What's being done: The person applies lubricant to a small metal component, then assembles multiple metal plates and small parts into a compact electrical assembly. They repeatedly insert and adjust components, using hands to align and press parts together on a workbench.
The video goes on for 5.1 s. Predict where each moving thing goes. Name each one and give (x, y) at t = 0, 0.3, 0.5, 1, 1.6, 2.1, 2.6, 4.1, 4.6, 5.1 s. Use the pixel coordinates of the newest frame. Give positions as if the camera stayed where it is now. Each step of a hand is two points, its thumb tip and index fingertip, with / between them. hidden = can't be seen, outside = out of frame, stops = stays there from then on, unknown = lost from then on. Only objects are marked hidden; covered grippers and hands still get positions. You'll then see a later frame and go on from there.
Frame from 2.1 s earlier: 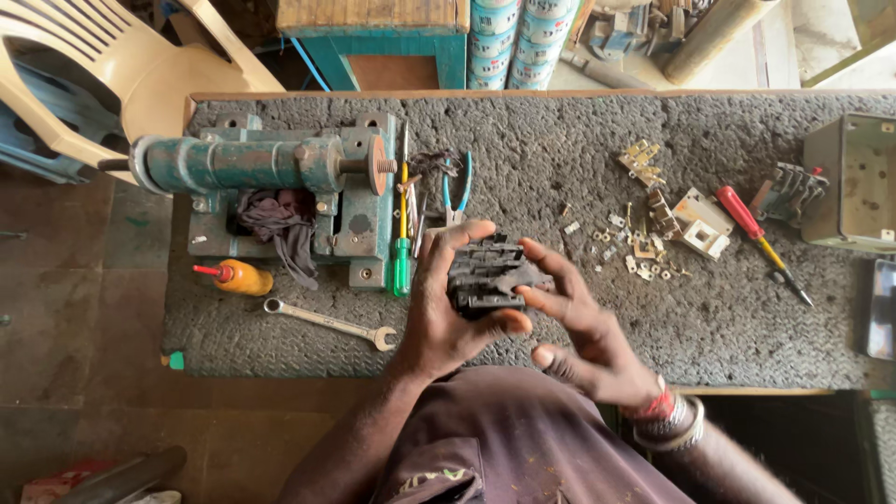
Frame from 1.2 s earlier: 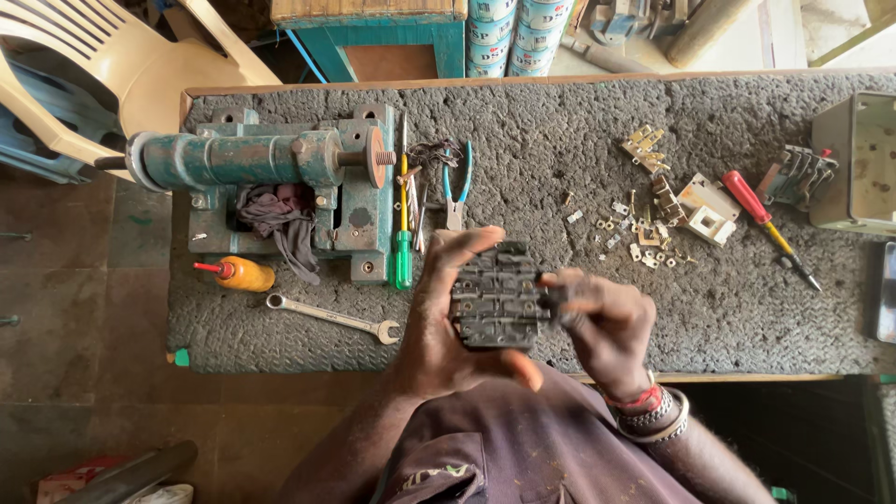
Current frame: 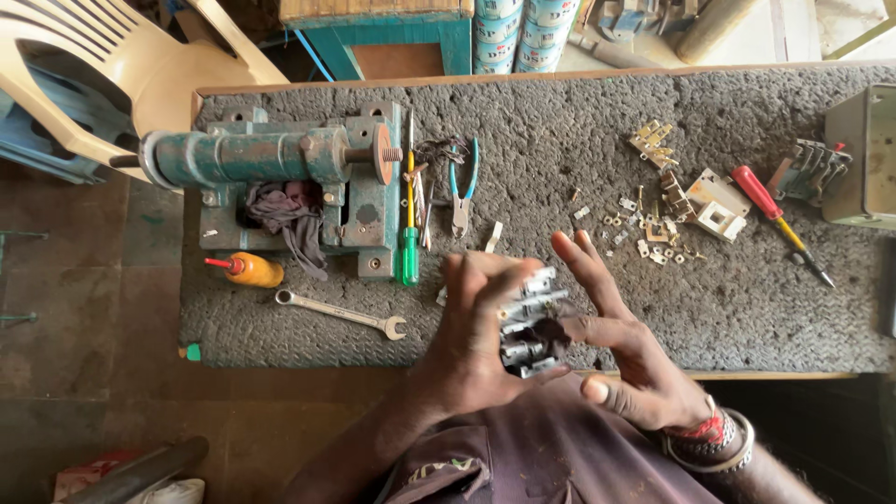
black plastic contactor housing: (529, 322) (531, 326) (523, 331) (501, 328) (528, 335) (543, 349) (548, 357) (554, 367) (516, 335) (514, 294)
small dark cloth scrap: (550, 333) (539, 350) (566, 340) (605, 298) (542, 315) (539, 354) (540, 350) (554, 351) (585, 314) (617, 275)
left hand: (572, 371)/(520, 262) (568, 369)/(524, 270) (565, 379)/(516, 272) (553, 387)/(486, 273) (565, 339)/(526, 267) (574, 389)/(530, 280) (574, 402)/(529, 283) (583, 400)/(547, 294) (558, 389)/(459, 269) (552, 324)/(487, 257)
right hand: (588, 389)/(546, 332) (574, 399)/(537, 356) (589, 390)/(547, 342) (616, 311)/(605, 319) (534, 353)/(523, 307) (580, 398)/(529, 345) (576, 418)/(531, 353) (565, 393)/(536, 332) (601, 317)/(586, 319) (629, 276)/(613, 261)

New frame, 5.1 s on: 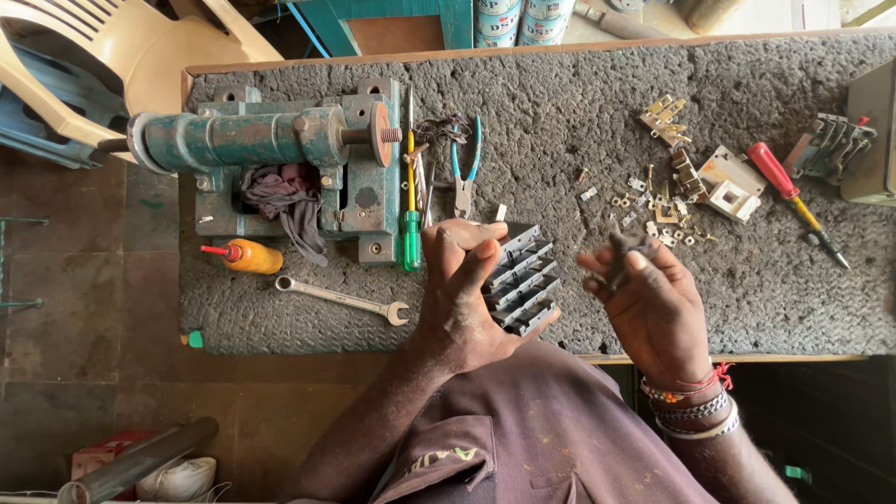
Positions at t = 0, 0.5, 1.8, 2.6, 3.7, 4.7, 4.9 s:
black plastic contactor housing: (519, 280) (518, 271) (528, 283) (467, 254) (465, 242) (481, 259) (490, 260)
small dark cloth scrap: (624, 258) (562, 279) (552, 309) (607, 262) hidden hidden hidden
left hand: (557, 308)/(492, 243) (549, 287)/(504, 253) (567, 311)/(489, 226) (449, 301)/(456, 185) (394, 268)/(461, 182) (411, 245)/(494, 225) (427, 254)/(492, 217)
right hand: (637, 259)/(621, 244) (543, 307)/(542, 290) (546, 361)/(539, 323) (636, 252)/(626, 243) (489, 294)/(481, 274) (524, 297)/(506, 303) (514, 284)/(505, 272)

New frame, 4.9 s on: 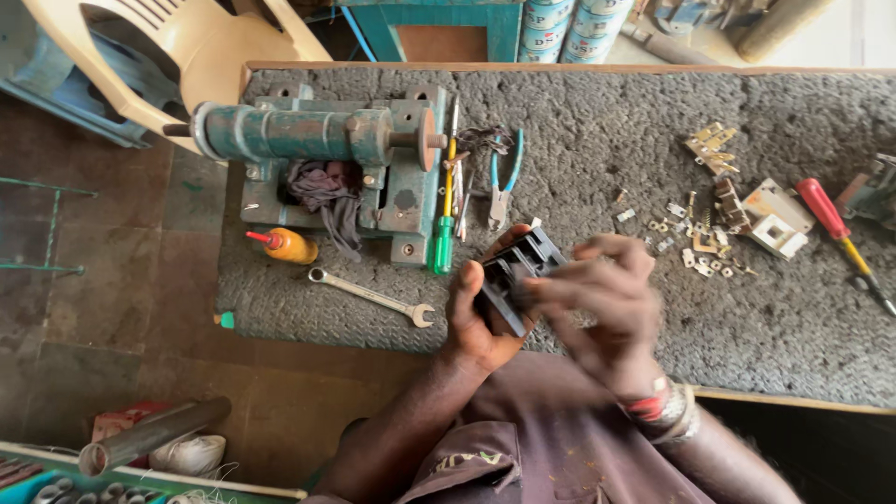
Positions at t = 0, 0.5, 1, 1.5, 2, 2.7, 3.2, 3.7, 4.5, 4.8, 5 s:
black plastic contactor housing: (519, 273) (528, 274) (512, 264) (492, 258) (500, 257) (507, 254) (512, 277) (523, 297) (526, 284) (537, 290) (538, 293)
small dark cloth scrap: hidden (537, 283) (552, 314) hidden hidden (596, 246) (540, 292) (554, 306) (538, 318) (542, 313) (552, 319)
left hand: (457, 261)/(525, 230) (483, 268)/(521, 234) (473, 262)/(502, 216) (432, 255)/(492, 216) (429, 237)/(514, 231) (455, 246)/(506, 226) (486, 247)/(522, 237) (509, 250)/(534, 256) (512, 279)/(543, 255) (531, 270)/(552, 280) (530, 263)/(556, 286)
right hand: (542, 299)/(534, 286) (532, 314)/(531, 301) (553, 308)/(558, 301) (529, 331)/(524, 328) (543, 315)/(518, 312) (606, 263)/(604, 244) (541, 309)/(542, 274) (540, 340)/(539, 309) (557, 331)/(546, 321) (546, 362)/(544, 321) (566, 351)/(579, 344)

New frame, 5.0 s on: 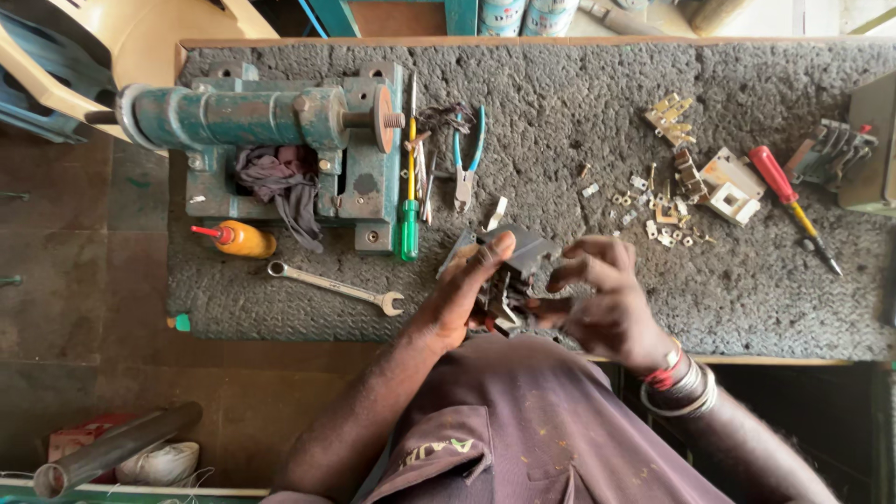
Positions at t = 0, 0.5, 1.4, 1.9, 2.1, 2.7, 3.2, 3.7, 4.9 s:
black plastic contactor housing: (508, 273) (504, 269) (496, 262) (498, 257) (503, 256) (520, 249) (511, 253) (507, 266) (518, 249)
small dark cloth scrap: (524, 298) (517, 283) (575, 249) (522, 277) (516, 274) hidden hidden hidden hidden
left hand: (498, 243)/(526, 265) (487, 235)/(517, 250) (478, 222)/(512, 253) (472, 224)/(510, 238) (487, 227)/(511, 250) (518, 248)/(522, 228) (510, 253)/(523, 234) (494, 272)/(515, 216) (514, 225)/(514, 225)
right hand: (538, 328)/(551, 321) (542, 308)/(533, 297) (612, 244)/(602, 241) (550, 305)/(552, 273) (523, 338)/(521, 283) (502, 341)/(512, 265) (521, 355)/(525, 289) (549, 368)/(532, 290) (532, 336)/(528, 300)

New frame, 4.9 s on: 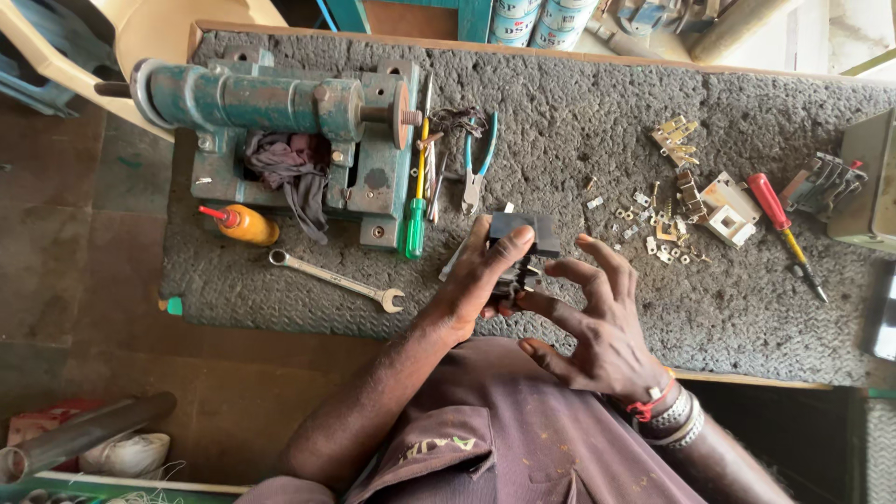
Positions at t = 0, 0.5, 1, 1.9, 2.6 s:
black plastic contactor housing: (519, 255) (526, 251) (400, 275) (388, 285) (374, 289)
small dark cloth scrap: hidden (528, 283) (488, 212) (455, 232) (412, 162)
left hand: (519, 231)/(516, 231) (526, 228)/(525, 227) (366, 247)/(399, 244) (349, 269)/(378, 258) (337, 275)/(369, 269)
right hand: (527, 342)/(526, 306) (531, 315)/(528, 294) (509, 201)/(497, 207) (476, 219)/(462, 214) (433, 188)/(430, 145)

